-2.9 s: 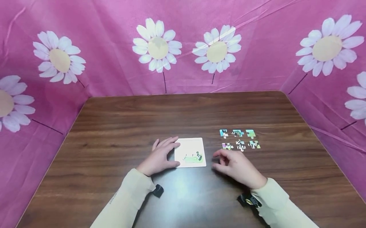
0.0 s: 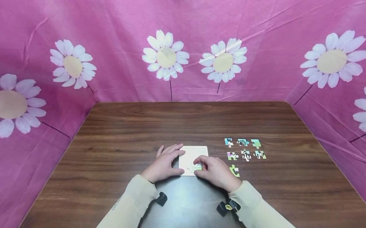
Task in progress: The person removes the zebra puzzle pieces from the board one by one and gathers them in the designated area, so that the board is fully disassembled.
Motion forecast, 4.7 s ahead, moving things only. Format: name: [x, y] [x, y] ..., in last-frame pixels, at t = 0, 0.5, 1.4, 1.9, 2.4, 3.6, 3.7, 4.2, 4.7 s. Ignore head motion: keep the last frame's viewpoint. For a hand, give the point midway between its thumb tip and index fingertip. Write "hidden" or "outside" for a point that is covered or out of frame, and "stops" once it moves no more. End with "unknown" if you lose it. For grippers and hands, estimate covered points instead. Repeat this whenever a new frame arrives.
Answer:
green puzzle piece with zebra legs: [194, 168] [193, 169] [193, 171] [192, 171] [193, 170] [211, 167] [214, 168] [225, 166] [237, 166]
right hand: [198, 170] [198, 170] [200, 172] [201, 172] [201, 170] [219, 168] [221, 169] [233, 167] [245, 166]

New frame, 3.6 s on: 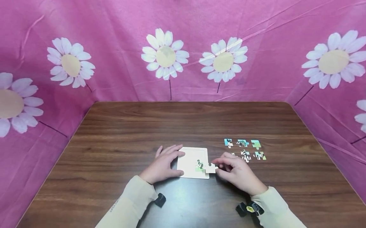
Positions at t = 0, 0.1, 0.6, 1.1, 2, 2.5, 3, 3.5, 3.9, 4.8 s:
green puzzle piece with zebra legs: [210, 168] [213, 169] [224, 167] [237, 167] [251, 170] stops
right hand: [219, 169] [221, 170] [233, 168] [245, 167] [259, 170] [260, 170] [258, 171] [258, 171] [254, 164] [220, 168]

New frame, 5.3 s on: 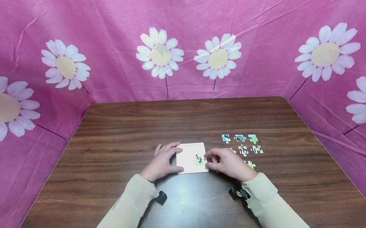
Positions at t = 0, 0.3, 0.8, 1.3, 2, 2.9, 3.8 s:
green corner puzzle piece with zebra: [198, 160] [198, 160] [199, 161] [199, 160] [199, 160] [214, 156] hidden
right hand: [209, 164] [206, 164] [204, 165] [205, 163] [205, 163] [222, 159] unknown

